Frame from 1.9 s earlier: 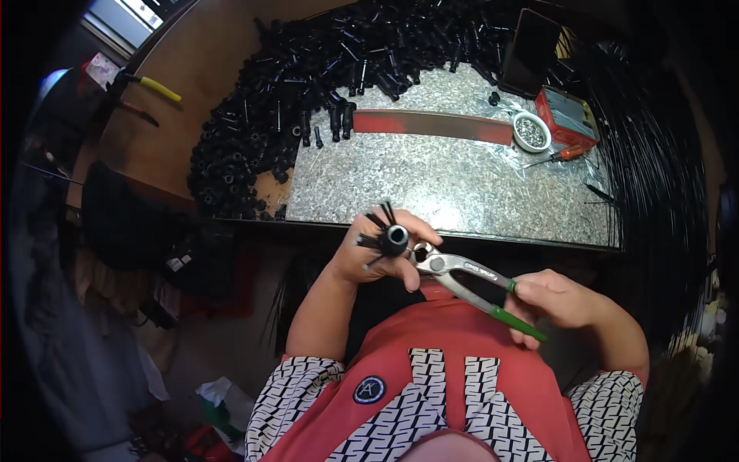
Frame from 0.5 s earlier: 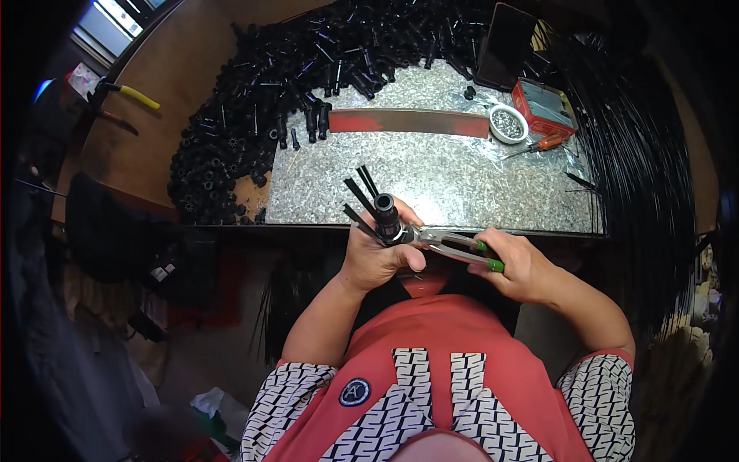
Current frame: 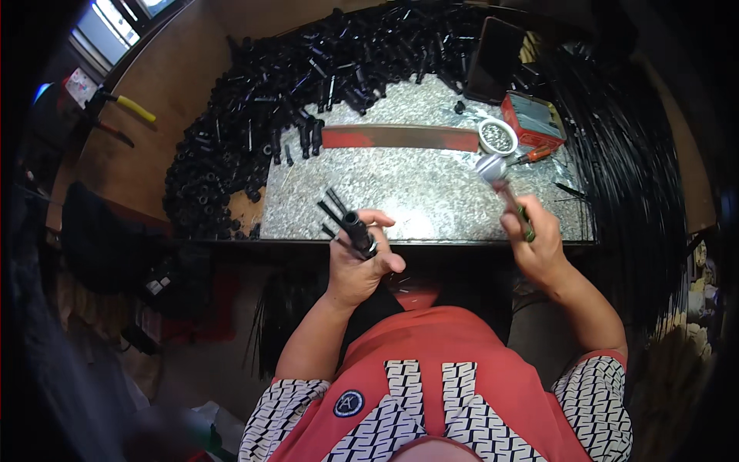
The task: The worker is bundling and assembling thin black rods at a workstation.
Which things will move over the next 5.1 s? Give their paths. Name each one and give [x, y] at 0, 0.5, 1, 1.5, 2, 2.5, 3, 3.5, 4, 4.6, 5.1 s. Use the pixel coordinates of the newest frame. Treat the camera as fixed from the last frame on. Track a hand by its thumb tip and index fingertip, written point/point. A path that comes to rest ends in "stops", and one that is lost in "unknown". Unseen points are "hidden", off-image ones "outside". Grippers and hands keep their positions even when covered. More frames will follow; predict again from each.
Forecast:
green-handled steel pincers: [508, 199] [463, 118] [444, 123] [450, 111] [357, 244] [350, 245] [379, 222] [371, 241] [351, 244] [364, 228] [353, 248]
bundle of thin black rods: [352, 229] [334, 256] [339, 246] [343, 248] [345, 252] [340, 255] [336, 251] [342, 266] [330, 260] [320, 250] [313, 261]
left hand: [406, 262]/[388, 222] [394, 277]/[369, 242] [388, 275]/[370, 237] [394, 275]/[374, 235] [392, 276]/[373, 217] [379, 280]/[372, 229] [382, 280]/[371, 222] [381, 286]/[369, 218] [367, 271]/[350, 214] [364, 280]/[348, 212] [359, 284]/[336, 215]
right hand: [501, 218]/[509, 209] [500, 140]/[500, 140] [479, 139]/[479, 137] [488, 137]/[487, 131] [389, 258]/[393, 240] [382, 261]/[386, 243] [390, 240]/[393, 226] [401, 233]/[405, 220] [378, 256]/[379, 238] [368, 256]/[369, 247] [364, 266]/[367, 257]

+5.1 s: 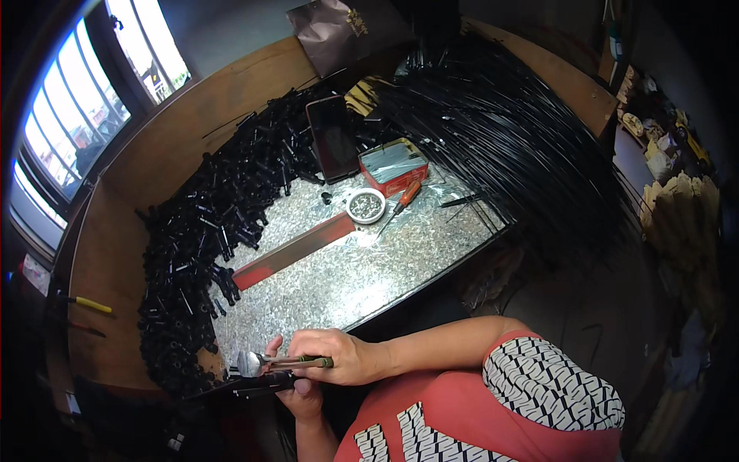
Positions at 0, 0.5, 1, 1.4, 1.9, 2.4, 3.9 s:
green-handled steel pincers: [285, 363] [286, 390] [317, 355] [333, 352] [335, 346] [333, 350] [332, 290]
bundle of thin black rods: [267, 382] [274, 372] [256, 384] [273, 369] [284, 363] [282, 364] [202, 388]
left hand: [304, 386]/[271, 340] [322, 374]/[284, 331] [295, 400]/[280, 339] [312, 389]/[313, 342] [329, 377]/[310, 335] [335, 373]/[307, 338] [186, 404]/[216, 357]
right hand: [298, 373]/[301, 364] [306, 370]/[303, 364] [373, 347]/[328, 326] [395, 330]/[342, 322] [389, 327]/[338, 311] [396, 336]/[341, 316] [377, 317]/[350, 290]

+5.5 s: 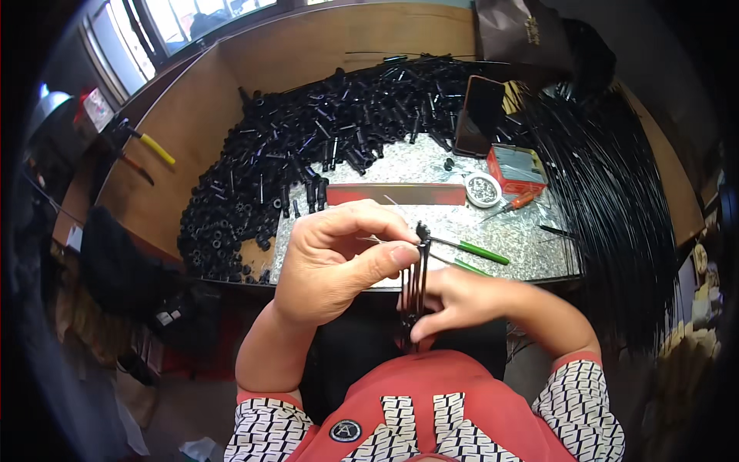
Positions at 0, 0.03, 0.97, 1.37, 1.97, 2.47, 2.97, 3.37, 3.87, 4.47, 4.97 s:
bundle of thin black rods: [413, 289] [409, 289] [394, 282] [405, 267] [406, 264] [403, 265] [407, 266] stops
round black plastic notched cap: hidden hidden hidden hidden hidden [359, 186] [379, 185] [388, 188] [388, 187] [383, 194] [378, 197]
left hand: [409, 254]/[408, 239] [406, 253]/[407, 238] [396, 214]/[400, 208] [255, 228]/[253, 217] [250, 237]/[243, 230] [357, 201]/[360, 171] [370, 223]/[381, 173] [390, 217]/[392, 174] [387, 213]/[389, 178] [381, 217]/[379, 184] [373, 221]/[369, 192]
right hand: [416, 341]/[407, 315] [417, 331]/[407, 305] [405, 236]/[407, 233] [407, 215]/[414, 218] [397, 217]/[406, 220] [392, 224]/[397, 229] [392, 222]/[398, 229] [387, 223]/[401, 228] [390, 218]/[398, 228] [390, 225]/[391, 232] [386, 229]/[389, 236]

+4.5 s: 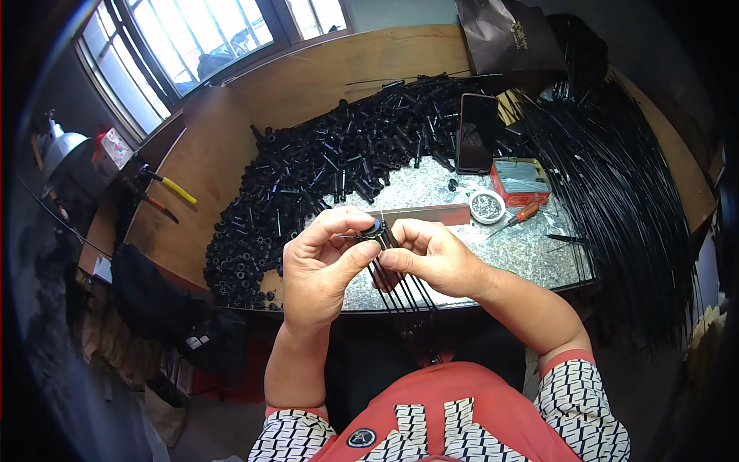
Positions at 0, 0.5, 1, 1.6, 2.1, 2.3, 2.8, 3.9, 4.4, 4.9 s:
green-handled steel pincers: [473, 273] [473, 273] [473, 273] [473, 273] [473, 273] [473, 273] [473, 273] [473, 273] [473, 273] [456, 266]
bundle of thin black rods: [402, 290] [403, 291] [401, 295] [400, 303] [396, 299] [380, 274] [362, 294] [342, 298] [343, 301] [348, 300]
round black plastic notched cap: [373, 228] [369, 230] [369, 242] [369, 255] [360, 247] [347, 225] [325, 251] [310, 277] [333, 288] [344, 294]
left hand: [374, 247]/[369, 219] [366, 252]/[360, 227] [363, 266]/[358, 237] [360, 273]/[355, 249] [342, 251]/[347, 198] [360, 251]/[337, 211] [337, 262]/[326, 235] [329, 265]/[307, 245] [348, 281]/[326, 257] [363, 284]/[358, 285]
right hand: [385, 253]/[388, 259] [381, 257]/[386, 263] [382, 262]/[386, 266] [383, 278]/[375, 275] [374, 279]/[377, 278] [362, 258]/[379, 253] [344, 273]/[360, 271] [349, 305]/[362, 290] [409, 308]/[415, 294] [455, 287]/[470, 274]

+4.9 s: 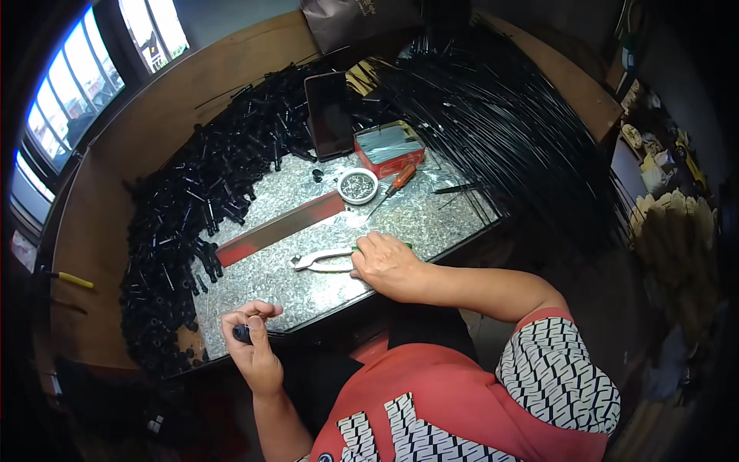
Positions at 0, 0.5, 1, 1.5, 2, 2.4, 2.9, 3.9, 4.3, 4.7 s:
green-handled steel pincers: [345, 259] [325, 272] [325, 284] [335, 310] [368, 346] [369, 347] [370, 335] [351, 324] [349, 229] [333, 181]
bundle of thin black rods: [248, 337] [273, 337] [282, 336] [287, 344] [301, 357] [301, 355] [300, 348] [292, 345] [290, 347] [291, 369]
round black plastic notched cap: [241, 333] [266, 333] [277, 334] [282, 343] [296, 356] [298, 354] [297, 346] [289, 343] [287, 346] [289, 367]
left hand: [254, 316]/[252, 318] [287, 314]/[265, 318] [313, 323]/[269, 304] [325, 330]/[295, 321] [332, 377]/[317, 340] [331, 386]/[323, 340] [340, 374]/[321, 337] [332, 346]/[299, 319] [325, 347]/[293, 316] [335, 379]/[288, 329]
right hand: [354, 279]/[364, 261] [355, 267]/[368, 248] [348, 268]/[336, 249] [367, 296]/[376, 279] [411, 367]/[392, 343] [397, 342]/[413, 351] [406, 350]/[412, 341] [378, 332]/[375, 315] [372, 234]/[371, 227] [366, 179]/[367, 174]

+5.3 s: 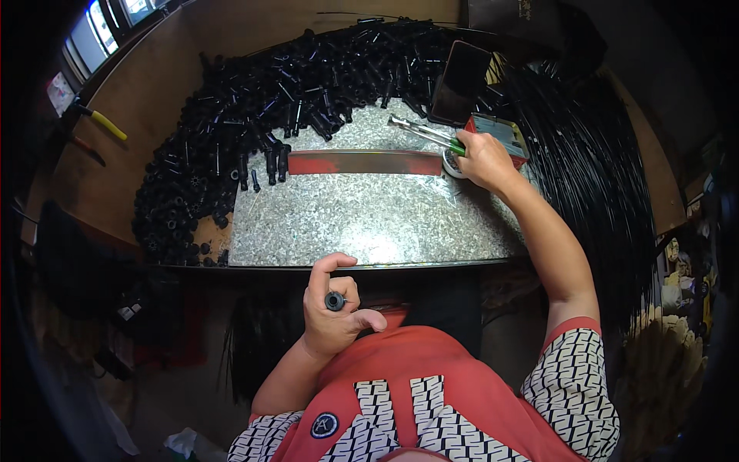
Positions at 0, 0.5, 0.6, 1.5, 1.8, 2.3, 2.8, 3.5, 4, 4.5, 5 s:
green-handled steel pincers: [430, 135] [449, 174] [435, 193] [389, 233] [401, 241] [400, 249] [407, 253] [362, 239] [387, 293] stops
bundle of thin black rods: [336, 304] [345, 288] [354, 283] [345, 294] [346, 293] [341, 296] [338, 298] [320, 296] [319, 294] [329, 293] [326, 293]
round black plastic notched cap: [334, 301] [343, 286] [353, 280] [344, 290] [345, 291] [339, 294] [337, 295] [317, 294] [315, 291] [326, 290] [324, 290]
left hand: [385, 326]/[347, 262] [396, 302]/[348, 241] [406, 295]/[356, 239] [392, 311]/[349, 239] [390, 317]/[346, 238] [383, 321]/[340, 241] [379, 320]/[339, 243] [357, 325]/[320, 240] [376, 317]/[333, 243] [388, 307]/[339, 243] [385, 316]/[334, 242]
right hand: [459, 152]/[463, 149] [414, 221]/[411, 223] [394, 249]/[392, 250] [370, 281]/[368, 273] [364, 291]/[357, 277] [362, 295]/[354, 283] [360, 298]/[357, 289] [366, 300]/[366, 272] [434, 300]/[404, 264] [433, 283]/[411, 250] [443, 298]/[405, 258]

